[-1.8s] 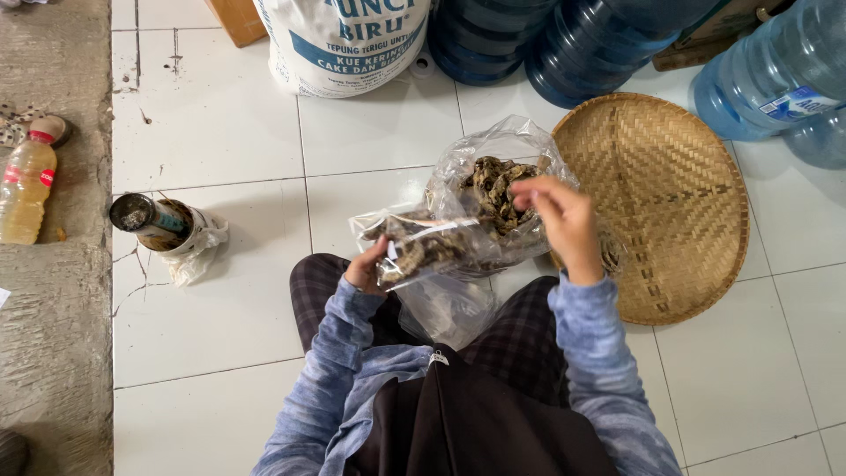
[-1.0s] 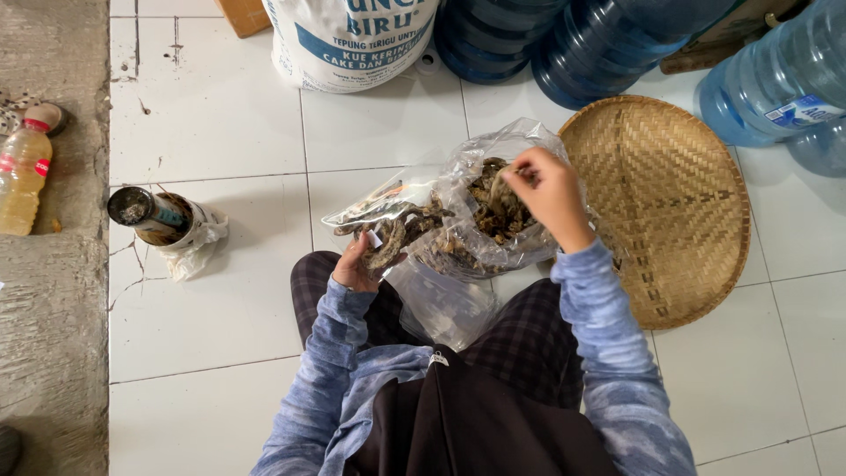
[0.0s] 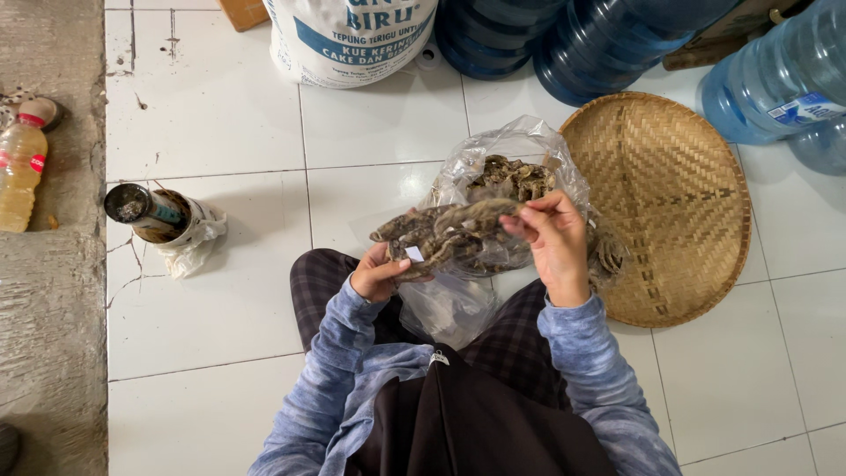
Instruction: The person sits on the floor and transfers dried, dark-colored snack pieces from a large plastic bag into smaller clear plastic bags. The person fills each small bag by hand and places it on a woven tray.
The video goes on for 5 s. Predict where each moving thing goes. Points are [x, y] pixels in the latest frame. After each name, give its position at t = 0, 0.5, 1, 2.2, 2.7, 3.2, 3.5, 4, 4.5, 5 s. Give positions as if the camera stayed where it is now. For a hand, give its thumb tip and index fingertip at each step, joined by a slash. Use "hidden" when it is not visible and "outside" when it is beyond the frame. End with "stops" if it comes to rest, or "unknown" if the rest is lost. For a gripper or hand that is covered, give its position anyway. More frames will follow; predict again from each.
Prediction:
small clear plastic bag with white label: [436, 239] [434, 251] [428, 262] [400, 221] [423, 232] [426, 243] [430, 255] [425, 263] [435, 256] [440, 256]
long dried snack piece: [476, 213] [454, 240] [428, 253] hidden hidden hidden hidden hidden hidden hidden
dark dried snack piece: hidden hidden hidden [502, 202] [490, 196] [470, 234] [448, 251] hidden hidden hidden
left hand: [405, 262]/[416, 226] [405, 256]/[427, 251] [407, 263]/[425, 252] [377, 247]/[400, 232] [389, 244]/[419, 225] [420, 275]/[427, 238] [414, 283]/[430, 247] [397, 287]/[423, 249] [396, 275]/[429, 247] [395, 280]/[430, 244]
right hand: [528, 211]/[534, 207] [496, 241]/[500, 236] [476, 266]/[469, 254] [502, 207]/[499, 191] [520, 201]/[521, 183] [497, 240]/[498, 226] [481, 257]/[481, 250] [470, 271]/[456, 265] [499, 256]/[491, 234] [513, 244]/[514, 229]

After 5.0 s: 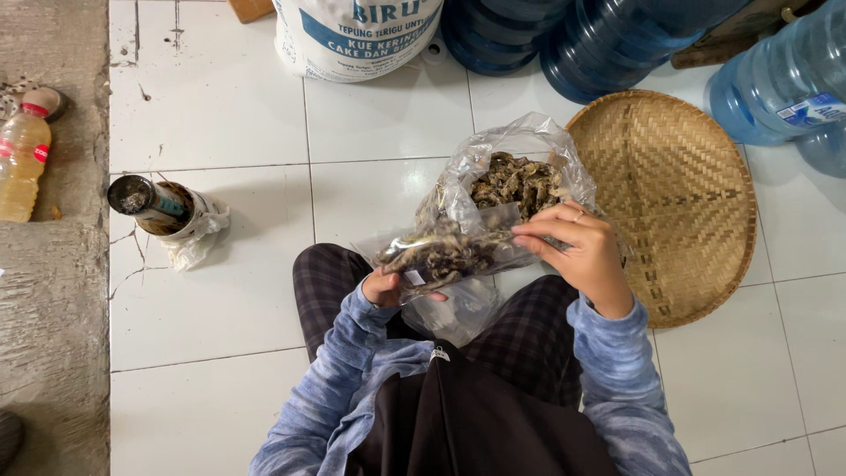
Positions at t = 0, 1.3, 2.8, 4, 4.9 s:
small clear plastic bag with white label: [443, 251] [432, 272] [413, 247] [493, 311] [600, 235]
left hand: [396, 275]/[432, 240] [395, 281]/[425, 244] [381, 272]/[406, 221] [459, 288]/[487, 304] [425, 282]/[404, 274]
right hand: [516, 240]/[518, 225] [483, 293]/[485, 285] [483, 200]/[484, 196] [546, 336]/[546, 325] [627, 201]/[624, 202]

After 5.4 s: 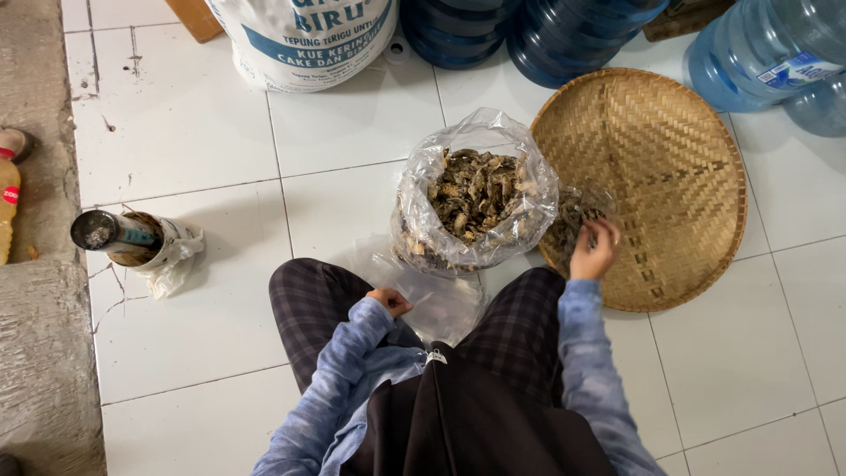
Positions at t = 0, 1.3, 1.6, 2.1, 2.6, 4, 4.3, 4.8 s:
small clear plastic bag with white label: [579, 222] [573, 244] stops
small clear plastic bag with white label: [434, 301] [450, 296] [450, 297] [453, 301] stops
left hand: [415, 305]/[407, 303] [442, 290]/[443, 280] [443, 292]/[443, 279] [441, 291]/[443, 275] [444, 293]/[445, 277] [459, 269]/[459, 258] [464, 280]/[462, 280] [456, 279]/[460, 282]
right hand: [582, 218]/[585, 215] [465, 278]/[471, 259] [466, 276]/[475, 260] [468, 275]/[476, 269] [468, 274]/[476, 270] [471, 278]/[476, 270] [478, 283]/[485, 279] [468, 290]/[472, 284]

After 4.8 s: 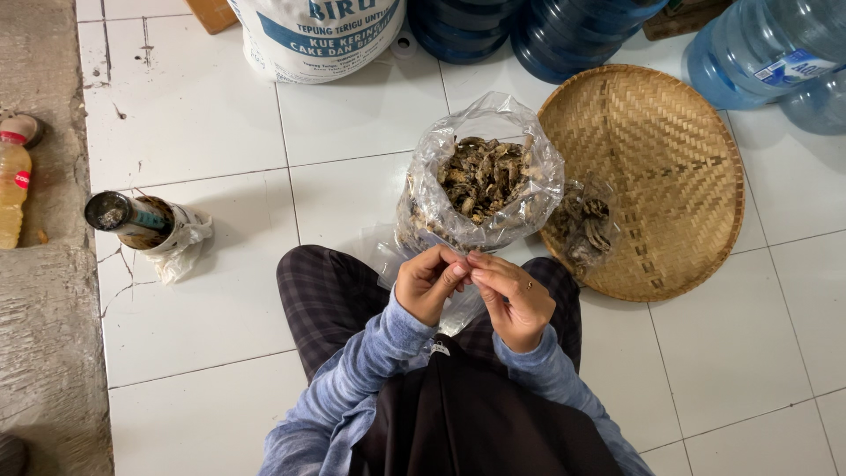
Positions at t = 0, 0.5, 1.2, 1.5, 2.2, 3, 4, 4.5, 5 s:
small clear plastic bag with white label: [463, 288] [463, 288] [426, 247] [429, 222] [406, 210] [425, 256] [436, 227] [432, 238] [433, 243]
handful of dried snack pieces: hidden hidden hidden hidden hidden hidden [515, 167] [461, 211] hidden
left hand: [463, 265]/[467, 269] [463, 273]/[458, 273] [476, 290]/[467, 282] [478, 321]/[481, 299] [425, 254]/[436, 231] [422, 229]/[421, 219] [443, 174]/[446, 166] [436, 182]/[439, 176] [437, 191]/[443, 181]
right hand: [476, 274]/[480, 269] [472, 283]/[477, 267] [448, 273]/[436, 236] [426, 223]/[422, 189] [397, 233]/[390, 192] [508, 178]/[504, 166] [543, 176]/[544, 154] [490, 215]/[481, 203] [486, 205]/[479, 180]

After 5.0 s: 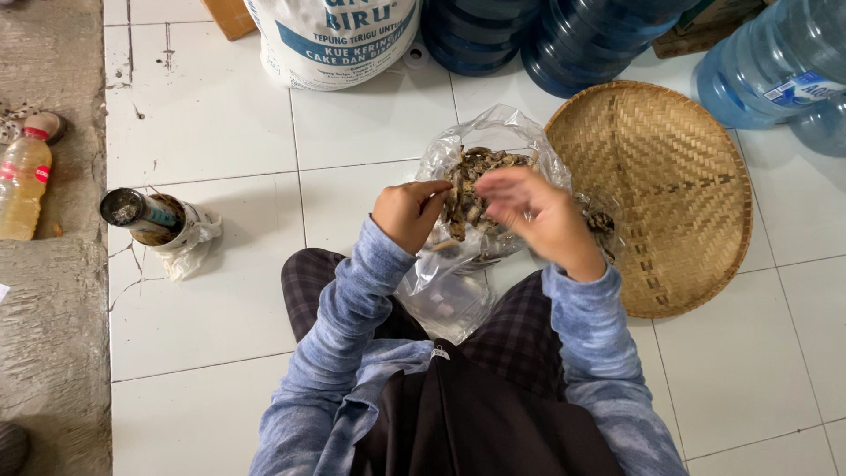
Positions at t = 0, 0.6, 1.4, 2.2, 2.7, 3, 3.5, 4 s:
small clear plastic bag with white label: [436, 245] [439, 241] [447, 240] [444, 241] [444, 239] [443, 241] [450, 243] [459, 227]
left hand: [442, 194]/[448, 184] [432, 194]/[439, 186] [435, 195]/[442, 185] [435, 194]/[444, 184] [432, 196]/[440, 182] [437, 199]/[444, 186] [449, 211]/[458, 189] [382, 189]/[385, 172]
right hand: [489, 208]/[484, 184] [480, 229]/[481, 197] [496, 230]/[474, 218] [486, 187]/[489, 177] [500, 193]/[499, 174] [503, 195]/[505, 160] [469, 231]/[454, 213] [518, 213]/[504, 194]

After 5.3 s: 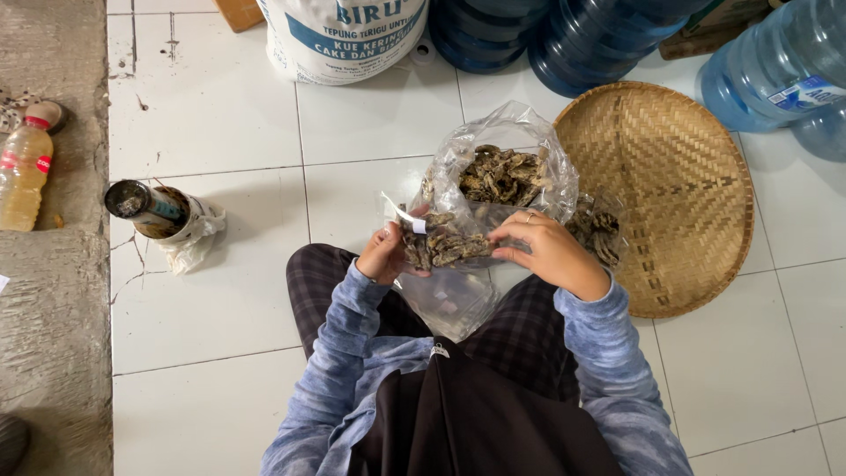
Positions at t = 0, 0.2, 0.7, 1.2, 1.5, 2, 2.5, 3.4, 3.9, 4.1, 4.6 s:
small clear plastic bag with white label: [449, 239] [446, 238] [460, 251] [442, 262] [445, 262] [423, 249] [397, 200] [441, 231] [434, 237] [434, 242] [435, 253]
left hand: [391, 224]/[424, 209] [380, 217]/[421, 205] [419, 259]/[429, 235] [400, 252]/[430, 245] [401, 255]/[441, 247] [382, 264]/[417, 243] [364, 226]/[387, 209] [400, 226]/[412, 229] [409, 236]/[418, 229] [403, 235]/[418, 221] [413, 260]/[421, 238]
right hand: [494, 254]/[489, 233] [503, 263]/[498, 256] [510, 245]/[507, 231] [487, 283]/[459, 252] [494, 261]/[466, 240] [556, 172]/[543, 162] [518, 181]/[522, 177] [475, 249]/[461, 227] [463, 259]/[459, 243] [469, 269]/[449, 257] [485, 285]/[454, 282]

